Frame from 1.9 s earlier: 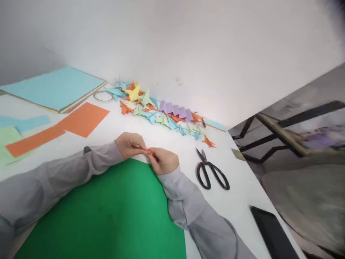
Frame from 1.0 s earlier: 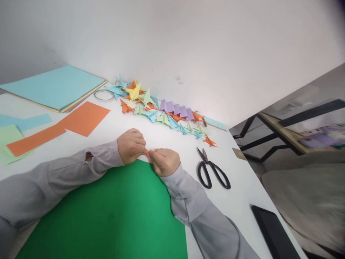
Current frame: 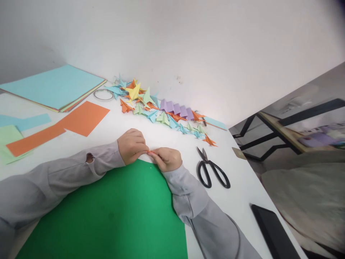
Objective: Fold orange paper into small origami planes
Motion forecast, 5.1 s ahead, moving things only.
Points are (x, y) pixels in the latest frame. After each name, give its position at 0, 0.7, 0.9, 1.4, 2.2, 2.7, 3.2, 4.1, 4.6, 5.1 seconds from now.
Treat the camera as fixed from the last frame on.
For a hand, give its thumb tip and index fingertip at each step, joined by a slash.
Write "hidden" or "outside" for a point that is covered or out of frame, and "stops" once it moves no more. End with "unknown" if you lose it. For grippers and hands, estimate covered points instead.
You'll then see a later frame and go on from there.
left hand: (149, 151)/(147, 152) (152, 148)/(153, 149) (153, 151)/(153, 152) (156, 152)/(153, 154) (157, 150)/(153, 155) (155, 153)/(149, 157) (149, 154)/(156, 149) (152, 151)/(150, 151) (153, 152)/(152, 151) (153, 150)/(152, 153)
right hand: (149, 152)/(148, 154) (152, 149)/(154, 147) (153, 148)/(154, 147) (157, 146)/(158, 151) (158, 143)/(160, 154) (151, 147)/(158, 155) (152, 145)/(160, 155) (152, 152)/(154, 149) stops

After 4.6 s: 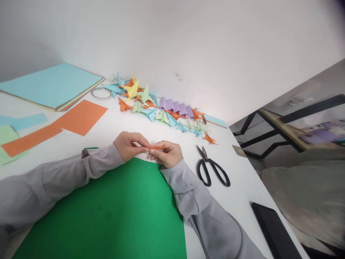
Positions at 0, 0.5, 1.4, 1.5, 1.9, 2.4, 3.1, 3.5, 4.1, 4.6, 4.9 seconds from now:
small orange origami plane: (151, 147) (151, 147) (145, 148) (147, 150) (145, 158) (150, 158) (149, 159) (149, 153) (155, 147) (154, 141) (150, 137)
left hand: (151, 150)/(150, 149) (151, 148)/(150, 151) (152, 145)/(153, 140) (152, 147)/(153, 143) (154, 150)/(156, 145) (154, 145)/(157, 149) (153, 147)/(153, 146) (154, 156)/(155, 147) (155, 150)/(151, 148) (153, 143)/(148, 144) (147, 136)/(147, 133)
right hand: (148, 151)/(150, 148) (150, 149)/(151, 147) (149, 148)/(153, 152) (147, 150)/(153, 156) (143, 153)/(151, 165) (146, 152)/(155, 165) (143, 151)/(155, 165) (154, 140)/(156, 159) (161, 136)/(158, 152) (172, 132)/(167, 146) (163, 139)/(176, 126)

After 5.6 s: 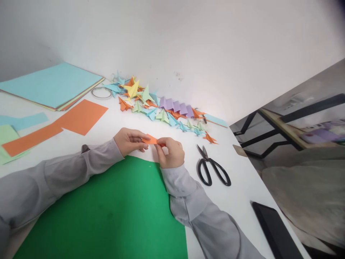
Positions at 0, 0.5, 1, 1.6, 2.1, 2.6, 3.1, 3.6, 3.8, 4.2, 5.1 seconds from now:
small orange origami plane: (153, 141) (150, 142) (146, 145) (143, 149) stops
left hand: (151, 149)/(151, 140) (149, 149)/(150, 141) (144, 151)/(147, 146) (140, 152)/(142, 153) (139, 151)/(141, 155) (141, 149)/(141, 152) (140, 148)/(138, 150) (139, 148)/(138, 149) (140, 147)/(139, 148) (138, 147)/(138, 149) (129, 139)/(137, 144)
right hand: (158, 144)/(157, 144) (155, 146)/(150, 146) (152, 148)/(147, 149) (146, 153)/(143, 153) (143, 153)/(143, 152) (141, 152)/(144, 151) (143, 149)/(144, 152) (143, 150)/(145, 153) (143, 150)/(145, 153) (143, 150)/(145, 153) (143, 150)/(147, 150)

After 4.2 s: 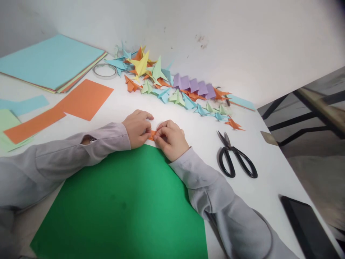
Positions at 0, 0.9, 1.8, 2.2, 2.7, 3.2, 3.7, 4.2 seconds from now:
left hand: (149, 133)/(148, 136) (138, 125)/(147, 131) (152, 148)/(155, 144) (157, 154)/(159, 143) (155, 154)/(163, 143) (153, 158)/(163, 153) (158, 159)/(161, 147) (154, 157)/(162, 147)
right hand: (154, 137)/(156, 140) (154, 137)/(159, 138) (157, 136)/(162, 136) stops

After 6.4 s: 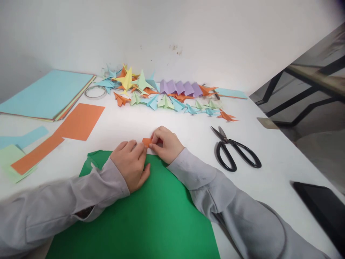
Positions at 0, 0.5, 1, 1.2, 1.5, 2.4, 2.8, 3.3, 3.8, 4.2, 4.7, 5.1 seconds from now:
small orange origami plane: (148, 142) (148, 143) (148, 143) (148, 143) (151, 143) (155, 129) (150, 140) (155, 144) (158, 146) (155, 144) stops
left hand: (150, 163)/(148, 149) (149, 162)/(149, 149) (145, 157)/(140, 149) (142, 150)/(141, 144) (145, 146)/(148, 140) (154, 143)/(151, 139) (143, 140)/(147, 137) (146, 142)/(149, 145) (152, 146)/(153, 147) stops
right hand: (151, 145)/(154, 146) (150, 145)/(154, 146) (151, 145)/(154, 146) (151, 143)/(154, 144) (158, 146)/(151, 140) (153, 134)/(159, 124) (155, 139)/(154, 133) (159, 144)/(157, 145) (158, 152)/(156, 148) (158, 149)/(156, 150) stops

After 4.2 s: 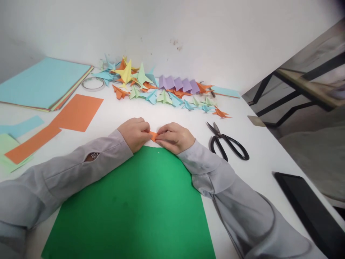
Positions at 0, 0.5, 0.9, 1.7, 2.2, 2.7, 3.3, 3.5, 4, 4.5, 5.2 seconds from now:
right hand: (156, 141)/(154, 142) (157, 141)/(156, 142) (157, 140)/(155, 140) (156, 139)/(156, 142) (155, 138)/(157, 141) (155, 138)/(158, 140) (158, 139)/(161, 140) stops

